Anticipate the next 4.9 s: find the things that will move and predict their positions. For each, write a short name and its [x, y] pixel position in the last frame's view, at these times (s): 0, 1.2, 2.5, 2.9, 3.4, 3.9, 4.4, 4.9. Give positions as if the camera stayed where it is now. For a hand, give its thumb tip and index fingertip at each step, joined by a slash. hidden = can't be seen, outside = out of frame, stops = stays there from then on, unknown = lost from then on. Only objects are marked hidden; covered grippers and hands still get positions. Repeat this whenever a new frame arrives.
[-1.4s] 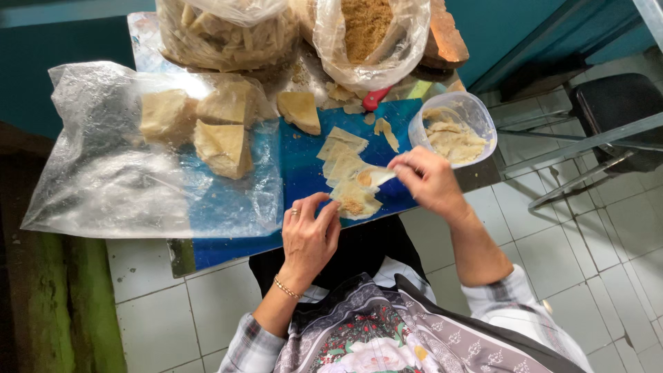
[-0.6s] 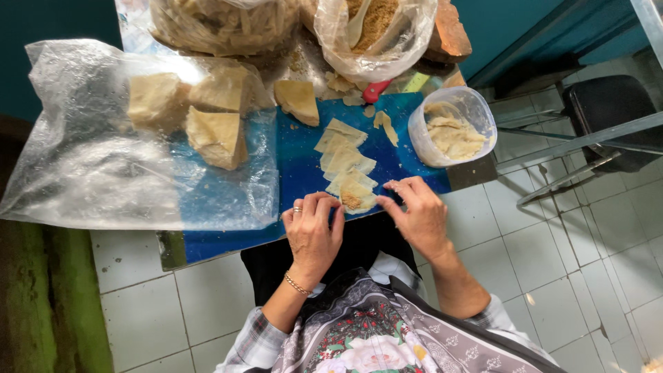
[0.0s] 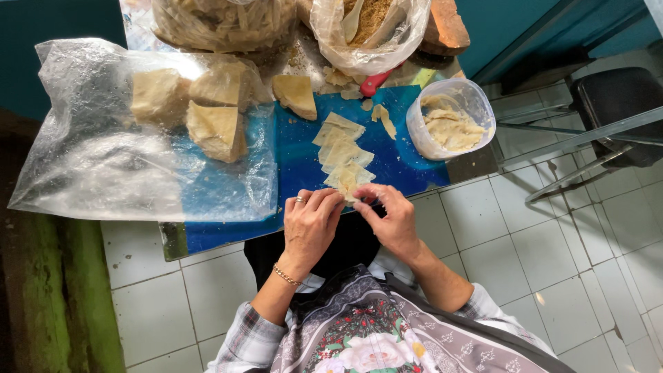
left hand: [341, 205]/[340, 197] [338, 211]/[336, 208] [339, 209]/[339, 208] [342, 205]/[342, 204] [338, 208]/[344, 200] [349, 206]/[342, 197] [336, 181]/[325, 173] [332, 182]/[326, 181]
right hand: [357, 204]/[361, 190] [348, 203]/[349, 197] [351, 208]/[354, 200] [354, 202]/[355, 200] [359, 191]/[359, 190] [361, 195]/[363, 190] [365, 38]/[362, 24] [444, 158]/[456, 146]

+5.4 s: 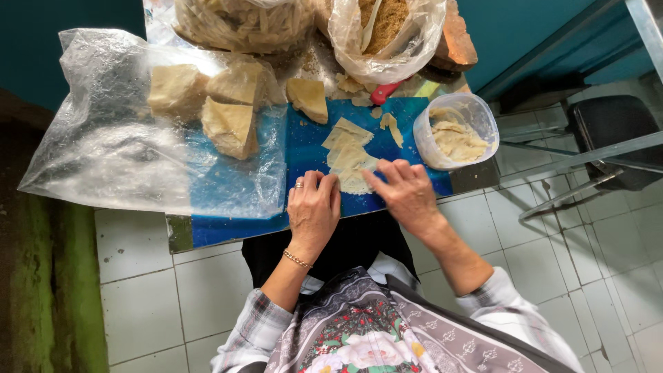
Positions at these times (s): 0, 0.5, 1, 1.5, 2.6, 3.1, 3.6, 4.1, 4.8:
right hand: [382, 186]/[364, 174] [380, 6]/[375, 10] [386, 12]/[377, 7] [382, 38]/[382, 25] outside [391, 33]/[386, 30] [391, 36]/[386, 36] [382, 48]/[384, 52] [385, 35]/[381, 47]

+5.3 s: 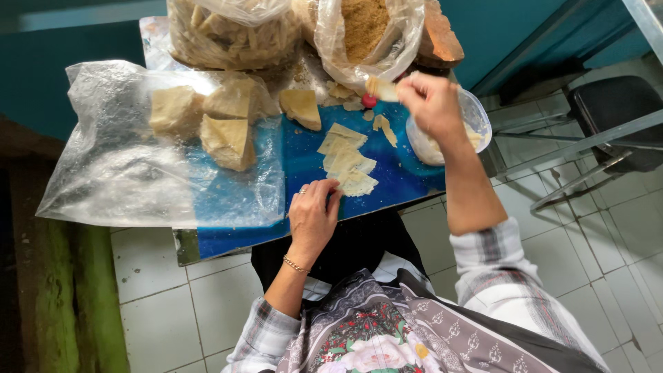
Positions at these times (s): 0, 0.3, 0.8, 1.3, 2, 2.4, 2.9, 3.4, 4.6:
small white plastic spoon: [382, 89] [366, 178] [365, 175] [380, 49] [358, 48] stops
thin pale pastry wrapper: [357, 184] [357, 184] [357, 184] [357, 184] [358, 184] [354, 183] [357, 182] [355, 181] [354, 198]
left hand: [339, 192]/[335, 184] [336, 194]/[339, 183] [345, 199]/[353, 182] [335, 193]/[327, 186] [345, 192]/[343, 182] [345, 196]/[344, 189] [344, 194]/[344, 189] [347, 193]/[345, 188] [348, 207]/[346, 205]
right hand: [402, 89]/[401, 90] [381, 172]/[380, 170] [377, 173]/[374, 166] [409, 49]/[412, 49] [367, 187]/[376, 177] [363, 188]/[367, 178] [370, 180]/[375, 179] [363, 185]/[367, 177] [358, 207]/[357, 202]

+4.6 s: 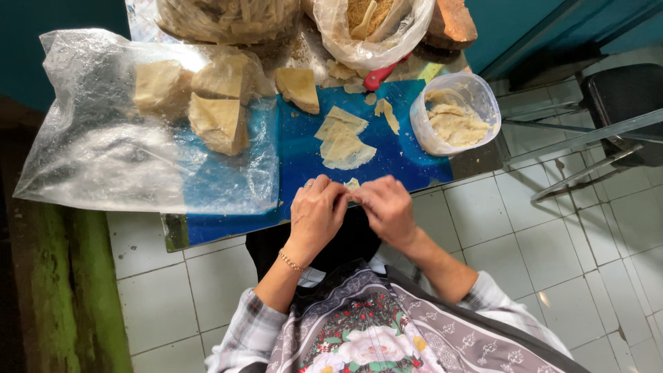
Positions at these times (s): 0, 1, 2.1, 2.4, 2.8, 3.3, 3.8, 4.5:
left hand: [345, 196]/[343, 194] [349, 191]/[347, 192] [329, 163]/[321, 154] [338, 164]/[324, 163] [330, 169]/[334, 163] [327, 170]/[331, 162] [330, 169]/[336, 153] [331, 169]/[337, 154]
right hand: [356, 197]/[356, 191] [361, 186]/[363, 181] [344, 43]/[335, 32] outside [419, 146]/[429, 124] [438, 150]/[444, 145] [431, 145]/[443, 134] [394, 128]/[368, 117]

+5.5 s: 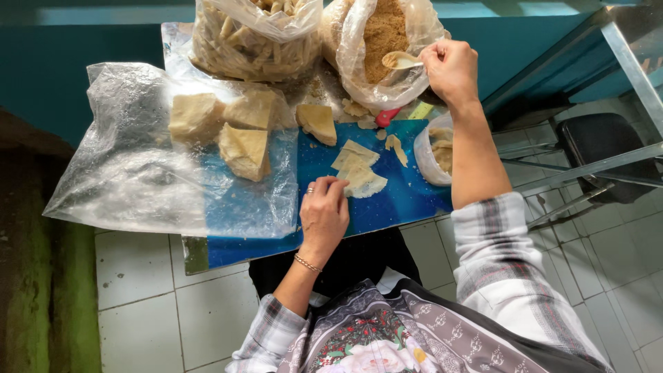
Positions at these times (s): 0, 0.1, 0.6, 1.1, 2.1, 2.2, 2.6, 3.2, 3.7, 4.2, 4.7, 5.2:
small white plastic spoon: [400, 61] [397, 76] [371, 174] [371, 179] [367, 70] stops
thin pale pastry wrapper: [365, 184] [365, 184] [365, 184] [365, 184] [361, 185] [360, 186] [360, 185] [351, 185] [351, 184] [356, 189] [354, 187] [354, 183]
left hand: [341, 193]/[345, 184] [336, 191]/[342, 180] [347, 196]/[362, 178] [348, 198]/[359, 186] [346, 192]/[342, 190] [349, 193]/[345, 189] [354, 197]/[352, 192] [340, 184]/[342, 183] [340, 183]/[343, 180] [352, 191]/[349, 189] stops
right hand: [429, 50]/[423, 57] [425, 68]/[418, 74] [384, 168]/[384, 165] [391, 173]/[387, 168] [378, 182]/[386, 179] [375, 189]/[384, 182] [364, 193]/[370, 184] [360, 197]/[356, 184] [365, 191]/[362, 186] [367, 194]/[356, 186] [358, 184]/[359, 179] [357, 184]/[360, 181]

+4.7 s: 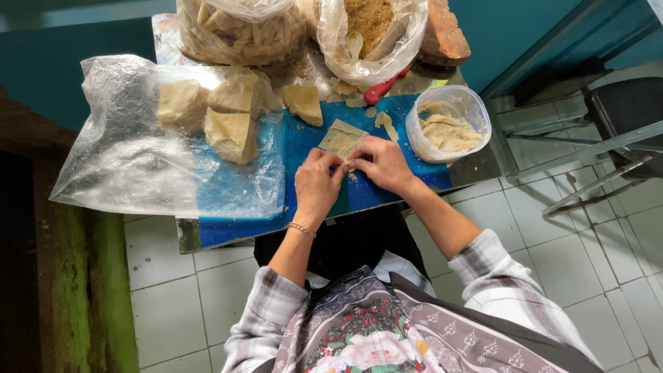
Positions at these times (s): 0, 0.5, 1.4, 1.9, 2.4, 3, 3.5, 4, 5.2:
thin pale pastry wrapper: [349, 168] [349, 164] [351, 180] [350, 175] [350, 183] [352, 181] [356, 182] [355, 175] hidden
left hand: [346, 167]/[340, 166] [344, 167]/[343, 165] [330, 171]/[328, 160] [346, 184]/[339, 181] [350, 193]/[346, 191] [351, 190]/[351, 188] [349, 186]/[350, 183] [350, 178]/[351, 174] [333, 163]/[327, 163]
right hand: [351, 165]/[353, 159] [350, 164]/[353, 161] [356, 191]/[359, 187] [360, 189]/[352, 180] [353, 190]/[355, 185] [358, 187]/[360, 183] [358, 184]/[360, 178] [364, 180]/[357, 167] [374, 52]/[376, 46]

